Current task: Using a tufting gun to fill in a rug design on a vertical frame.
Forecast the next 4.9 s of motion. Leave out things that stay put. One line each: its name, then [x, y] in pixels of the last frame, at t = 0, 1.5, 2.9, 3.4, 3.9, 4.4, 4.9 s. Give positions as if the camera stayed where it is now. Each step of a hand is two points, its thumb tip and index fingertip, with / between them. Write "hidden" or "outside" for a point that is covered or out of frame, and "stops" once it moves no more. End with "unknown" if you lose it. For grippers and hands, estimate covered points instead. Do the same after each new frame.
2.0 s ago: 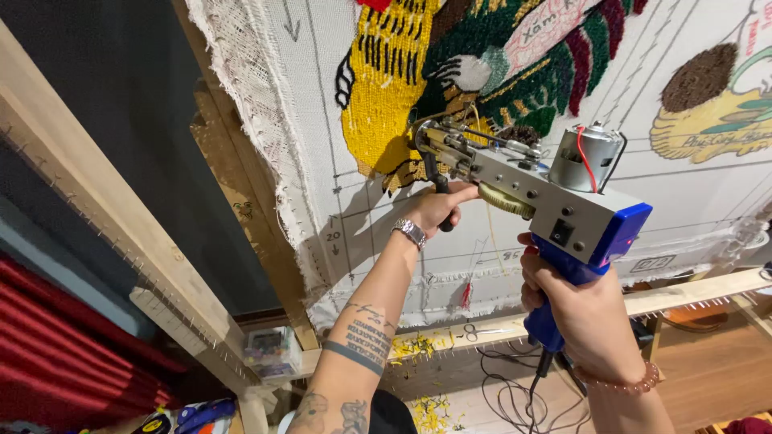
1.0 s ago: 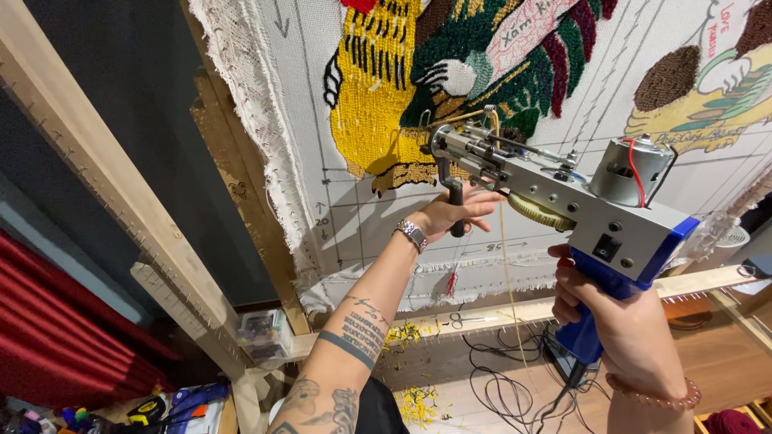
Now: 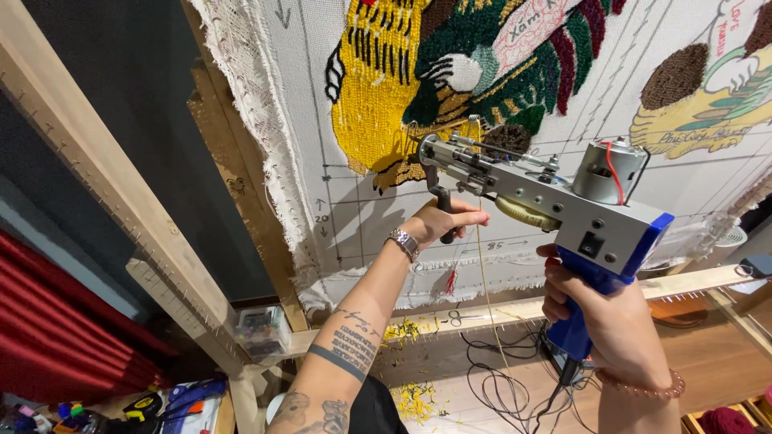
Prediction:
blue and silver tufting gun: [564, 210] [589, 213] [544, 201] [527, 200] [521, 198] [499, 189] [496, 182]
golden yarn strand: [484, 275] [501, 257] [481, 262] [476, 260] [466, 262] [459, 242] [458, 235]
left hand: [486, 216]/[486, 225] [404, 121]/[404, 119] [473, 197]/[473, 195] [469, 197]/[469, 196] [465, 201]/[464, 198] [451, 184]/[432, 197] [450, 170]/[446, 179]
right hand: [552, 268]/[538, 252] [569, 278]/[559, 265] [532, 259]/[523, 242] [510, 256]/[515, 236] [504, 256]/[508, 235] [473, 242]/[476, 234] [468, 225]/[475, 215]

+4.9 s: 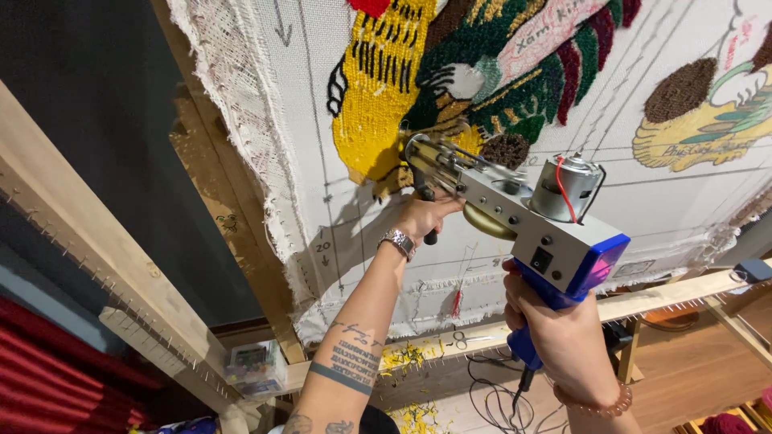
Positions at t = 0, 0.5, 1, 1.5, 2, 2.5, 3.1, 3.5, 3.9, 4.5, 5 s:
blue and silver tufting gun: [525, 219] [547, 227] [625, 262] [665, 284] [610, 263] [589, 246] [546, 229] [532, 229] [528, 226] [529, 220] [546, 217]
golden yarn strand: [489, 284] [490, 278] [528, 328] [553, 342] [539, 333] [527, 325] [507, 300] [499, 292] [495, 286] [489, 278] [483, 271]
left hand: [465, 202]/[458, 209] [479, 211]/[469, 210] [517, 247]/[512, 235] [540, 256]/[541, 257] [520, 249]/[513, 244] [507, 242]/[505, 239] [477, 217]/[471, 223] [464, 212]/[457, 223] [462, 208]/[455, 214] [464, 198]/[456, 205] [470, 200]/[467, 199]
right hand: [508, 280]/[514, 267] [540, 298]/[538, 270] [621, 347]/[601, 313] [667, 375]/[639, 339] [617, 345]/[595, 316] [595, 329]/[579, 301] [547, 302]/[549, 288] [532, 291]/[530, 284] [528, 290]/[527, 277] [526, 283]/[526, 270] [547, 291]/[546, 261]

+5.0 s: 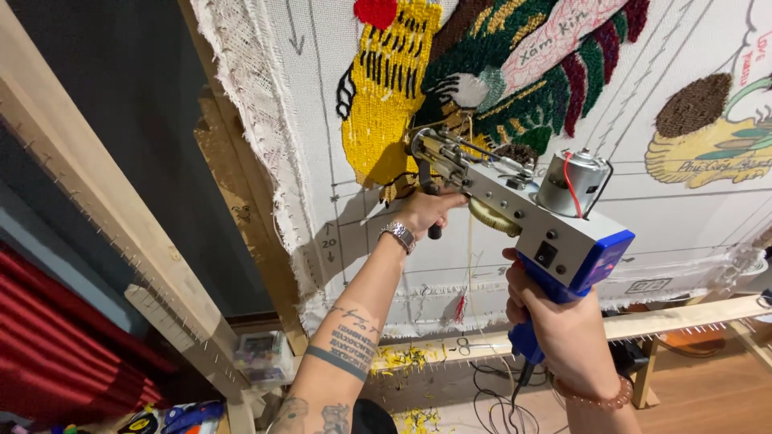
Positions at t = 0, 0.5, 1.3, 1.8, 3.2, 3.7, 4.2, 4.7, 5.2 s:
blue and silver tufting gun: [531, 217] [600, 242] [581, 248] [546, 227] [521, 195] [629, 259] [652, 312] [554, 364] [471, 321]
golden yarn strand: [468, 265] [503, 291] [491, 309] [478, 289] hidden [535, 315] [549, 352] [501, 388] [474, 356]
left hand: [465, 201]/[463, 200] [501, 219]/[508, 226] [493, 229]/[498, 243] [472, 214]/[477, 222] [455, 181]/[465, 193] [525, 247]/[522, 262] [546, 285]/[554, 295] [477, 358]/[477, 353] [440, 328]/[428, 342]
right hand: [518, 283]/[520, 255] [593, 320]/[569, 288] [577, 324]/[560, 299] [538, 302]/[535, 279] [494, 251]/[502, 235] [621, 335]/[604, 313] [669, 388]/[679, 385] outside/[627, 409] outside

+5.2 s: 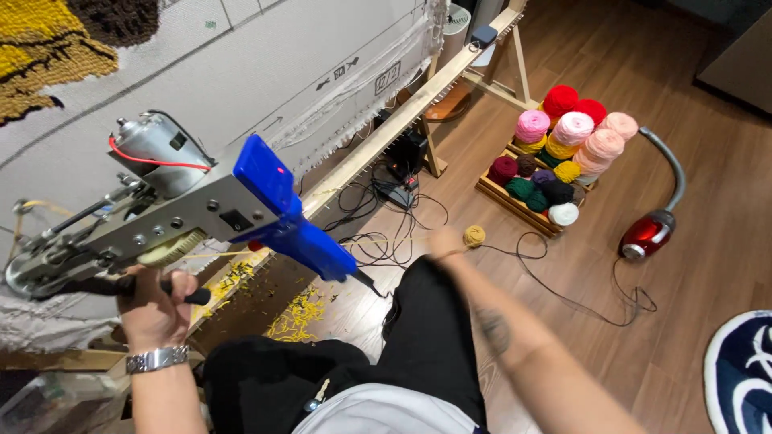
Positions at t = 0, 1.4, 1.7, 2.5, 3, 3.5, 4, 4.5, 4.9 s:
blue and silver tufting gun: [193, 223] [194, 268] [190, 276] [197, 279] [199, 282] [199, 283] [188, 285] [196, 290] [197, 273]
golden yarn strand: [223, 254] [177, 344] [151, 367] [158, 364] [157, 365] [156, 365] [146, 378] [156, 379] [161, 373]
left hand: [158, 256]/[154, 280] [105, 348]/[115, 364] [94, 356]/[104, 357] [100, 362]/[108, 362] [98, 356]/[118, 367] [104, 360]/[118, 377] [97, 359]/[111, 398] [105, 362]/[115, 399] [100, 350]/[122, 371]
right hand: [430, 240]/[431, 247] outside outside outside outside outside outside outside outside/[8, 161]

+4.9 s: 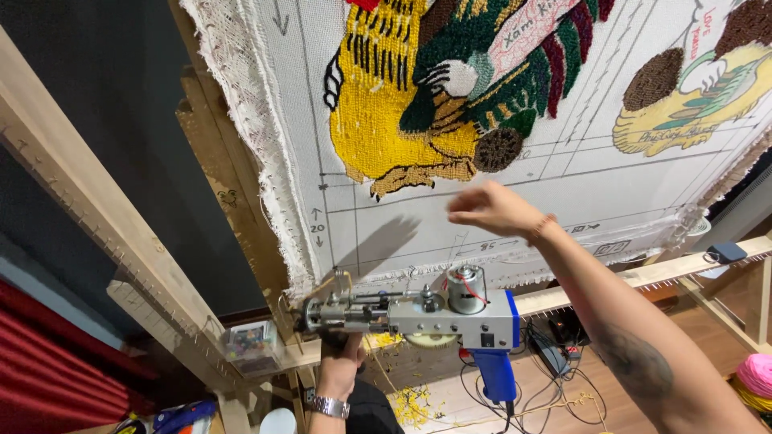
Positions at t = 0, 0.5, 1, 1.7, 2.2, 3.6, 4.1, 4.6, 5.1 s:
blue and silver tufting gun: [440, 321] [518, 283] [574, 291] [583, 278] [590, 272] [554, 204] [521, 188] [499, 186] [497, 184]
golden yarn strand: [381, 374] [436, 365] [452, 363] [453, 354] [454, 350] [454, 264] [448, 253] [434, 242] [433, 237]
left hand: [361, 331]/[362, 354] [417, 284]/[419, 296] [459, 285]/[455, 305] [473, 286]/[478, 289] [476, 284]/[482, 281] [463, 196]/[458, 193] [447, 184]/[440, 183] [439, 176]/[424, 181] [437, 172]/[418, 179]
right hand: [450, 220]/[445, 215] [638, 365]/[540, 325] [585, 345]/[592, 351] [590, 332]/[595, 329] [595, 327]/[598, 323] [552, 263]/[545, 255] [515, 242]/[517, 241] [490, 232]/[488, 237] [482, 225]/[497, 227]

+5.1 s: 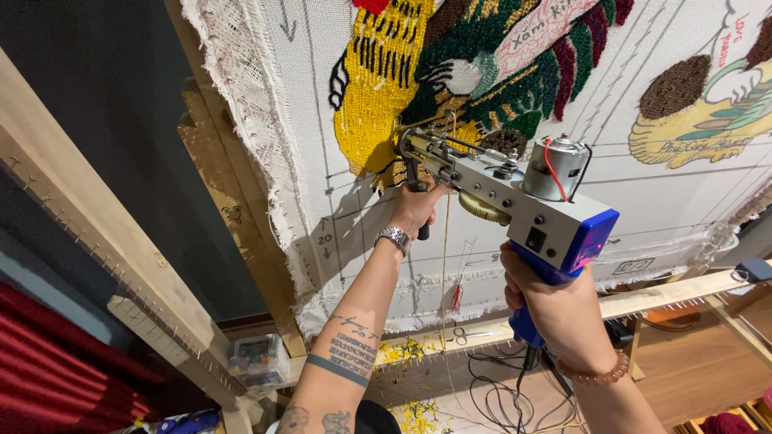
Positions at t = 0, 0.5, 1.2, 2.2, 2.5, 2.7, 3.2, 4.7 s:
blue and silver tufting gun: [516, 205] [520, 199] [528, 206] [585, 223] [567, 212] [541, 206] [517, 207] [600, 219]
golden yarn strand: [445, 258] [461, 255] [449, 251] [486, 282] [475, 275] [473, 271] [457, 263] [484, 263]
left hand: [450, 189]/[429, 196] [456, 182]/[425, 189] [455, 183]/[448, 187] [490, 206]/[494, 210] [486, 200]/[488, 207] [472, 194]/[467, 200] [455, 186]/[437, 210] [500, 196]/[508, 202]
right hand: [501, 253]/[517, 256] [504, 253]/[518, 252] [514, 263]/[513, 243] [578, 294]/[564, 271] [560, 283]/[550, 263] [534, 283]/[533, 261] [502, 279]/[497, 261] [583, 294]/[567, 268]

